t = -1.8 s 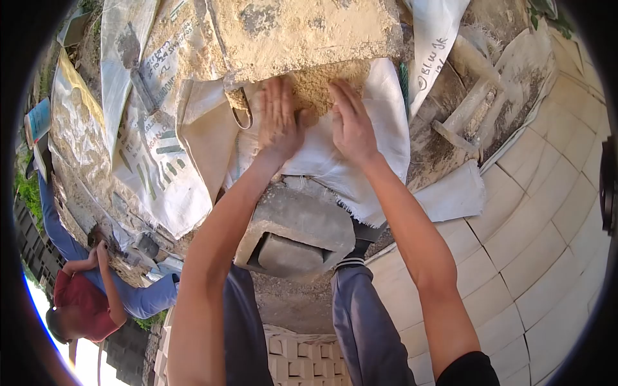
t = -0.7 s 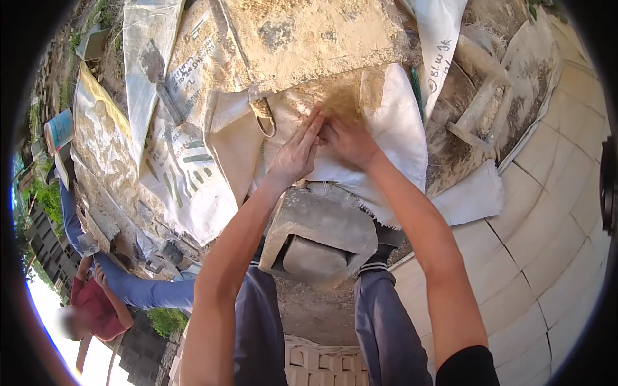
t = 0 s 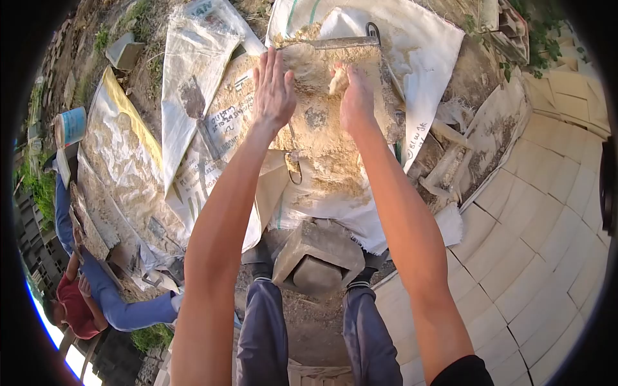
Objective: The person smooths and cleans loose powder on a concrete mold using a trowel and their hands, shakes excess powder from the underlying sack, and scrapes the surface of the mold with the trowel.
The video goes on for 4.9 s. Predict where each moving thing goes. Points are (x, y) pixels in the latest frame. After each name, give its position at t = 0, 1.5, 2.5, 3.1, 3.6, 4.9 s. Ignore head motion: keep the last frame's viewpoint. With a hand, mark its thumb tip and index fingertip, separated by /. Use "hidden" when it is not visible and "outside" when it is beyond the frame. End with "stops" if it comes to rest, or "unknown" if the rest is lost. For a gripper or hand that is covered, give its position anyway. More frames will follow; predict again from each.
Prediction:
white sack with green print and handwriting: (224, 154) (239, 181) (233, 141) stops
left hand: (289, 70)/(276, 50) (281, 202)/(286, 196) (277, 156)/(283, 147) (251, 140)/(252, 126) (222, 168)/(226, 157) (304, 74)/(277, 54)
right hand: (352, 67)/(338, 66) (291, 212)/(285, 197) (288, 161)/(300, 149) (278, 166)/(287, 153) (240, 161)/(256, 143) (337, 71)/(345, 64)

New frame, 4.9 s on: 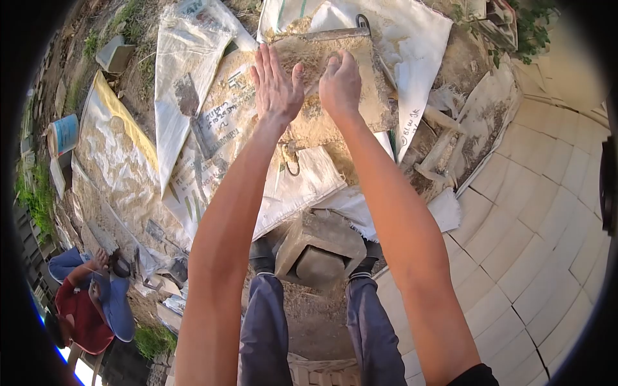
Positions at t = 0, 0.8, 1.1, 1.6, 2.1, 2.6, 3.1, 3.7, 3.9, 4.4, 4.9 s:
green-handled trowel: hidden (394, 115) (394, 115) (390, 127) (406, 124) (328, 87) (333, 74) (307, 49) (304, 46) outside (364, 36)
left hand: (299, 65)/(271, 47) (327, 65)/(317, 39) unknown
right hand: (331, 61)/(338, 55) (343, 69)/(359, 44) (339, 72)/(355, 48) (400, 138)/(404, 132) (412, 133)/(413, 135) (350, 105)/(356, 97) (355, 74)/(364, 72) (330, 44)/(340, 41) (329, 42)/(341, 41) (335, 19)/(344, 26) (371, 74)/(361, 94)

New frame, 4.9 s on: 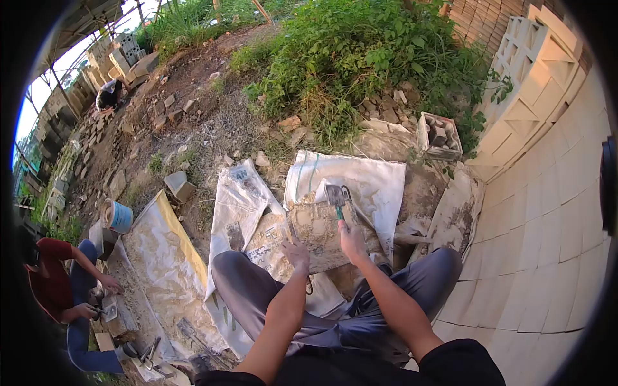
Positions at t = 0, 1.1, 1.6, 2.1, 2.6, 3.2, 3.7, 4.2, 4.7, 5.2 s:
green-handled trowel: (337, 203) (340, 206) (320, 212) (318, 236) (308, 237) (315, 245) (311, 230) (313, 227) (317, 220) (311, 212)
left hand: (295, 236)/(289, 237) (326, 230)/(321, 216) (309, 232)/(301, 219) (292, 231)/(290, 231) (291, 233)/(288, 234) (283, 237)/(294, 236) (284, 234)/(291, 236) (291, 230)/(293, 231) stops
right hand: (341, 221)/(340, 233) (341, 219)/(341, 230) (328, 230)/(330, 241) (325, 252)/(327, 258) (319, 254)/(325, 260) (327, 261)/(336, 265) (324, 252)/(332, 258) (323, 240)/(332, 246) (324, 237)/(330, 244) (315, 236)/(319, 244)

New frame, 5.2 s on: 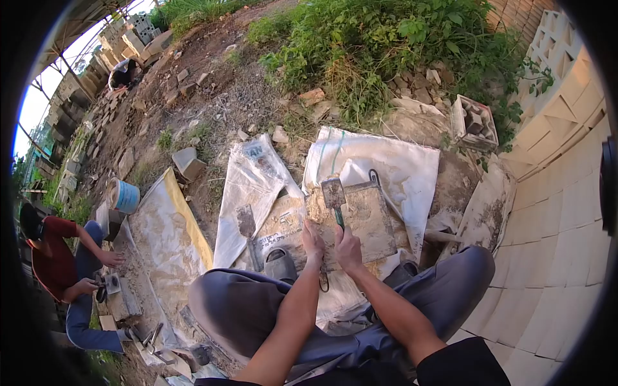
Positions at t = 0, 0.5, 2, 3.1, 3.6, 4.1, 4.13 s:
green-handled trowel: (335, 200) (325, 217) (326, 200) (365, 196) (389, 192) (393, 195) (393, 195)
left hand: (306, 220)/(313, 222) (308, 220)/(312, 222) (305, 219)/(310, 220) (337, 199)/(323, 186) (348, 221)/(322, 210) (374, 188)/(370, 178) (376, 188)/(373, 178)
right hand: (337, 228)/(341, 237) (333, 234)/(339, 243) (332, 230)/(336, 240) (370, 218)/(375, 236) (391, 211)/(386, 226) (394, 212)/(389, 230) (394, 212)/(389, 230)

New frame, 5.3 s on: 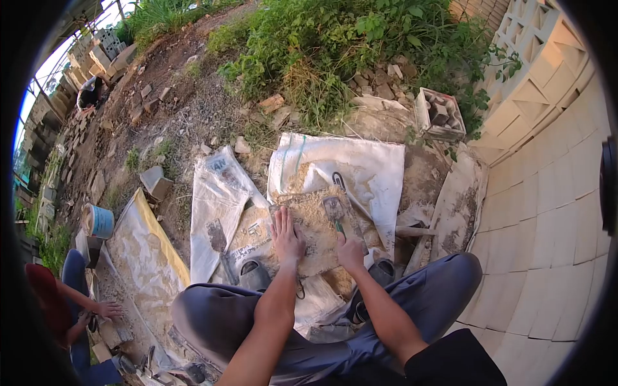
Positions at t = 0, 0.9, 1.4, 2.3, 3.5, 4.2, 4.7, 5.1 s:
green-handled trowel: (334, 213) (336, 210) (318, 202) (299, 224) (376, 164) (348, 174) (325, 197) (316, 217)
left hand: (297, 226)/(289, 209) (294, 227)/(286, 211) (286, 228)/(273, 213) (271, 226)/(274, 223) (335, 186)/(320, 175) (304, 221)/(299, 204) (309, 213)/(296, 196) (284, 230)/(274, 230)
right hand: (341, 229)/(344, 241) (342, 231)/(348, 245) (325, 229)/(329, 242) (310, 241)/(319, 255) (378, 188)/(368, 211) (355, 198)/(351, 219) (337, 220)/(340, 237) (329, 236)/(338, 248)

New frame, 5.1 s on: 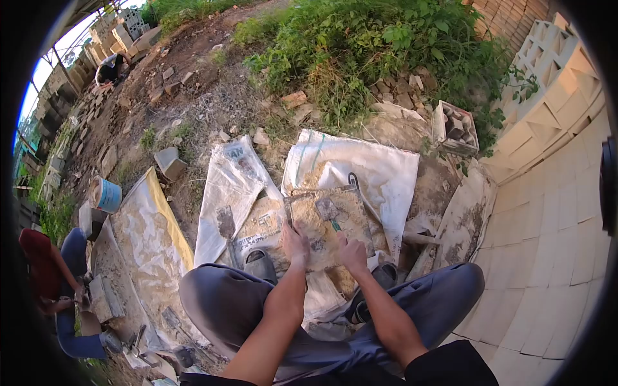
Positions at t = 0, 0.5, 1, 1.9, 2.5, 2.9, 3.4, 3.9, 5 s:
green-handled trowel: (329, 213) (346, 198) (355, 198) (363, 197) (377, 196) (384, 212) (383, 228) (376, 215) (332, 206)
left hand: (296, 222)/(286, 222) (296, 222)/(291, 224) (295, 223)/(292, 223) (298, 199)/(290, 205) (347, 215)/(328, 192) (358, 221)/(326, 190) unknown
right hand: (340, 233)/(346, 246) (356, 217)/(360, 235) (362, 217)/(361, 231) (366, 215)/(361, 231) (380, 213)/(373, 227) (372, 232)/(380, 242) (361, 249)/(377, 257) (368, 231)/(370, 249) (341, 228)/(352, 239)

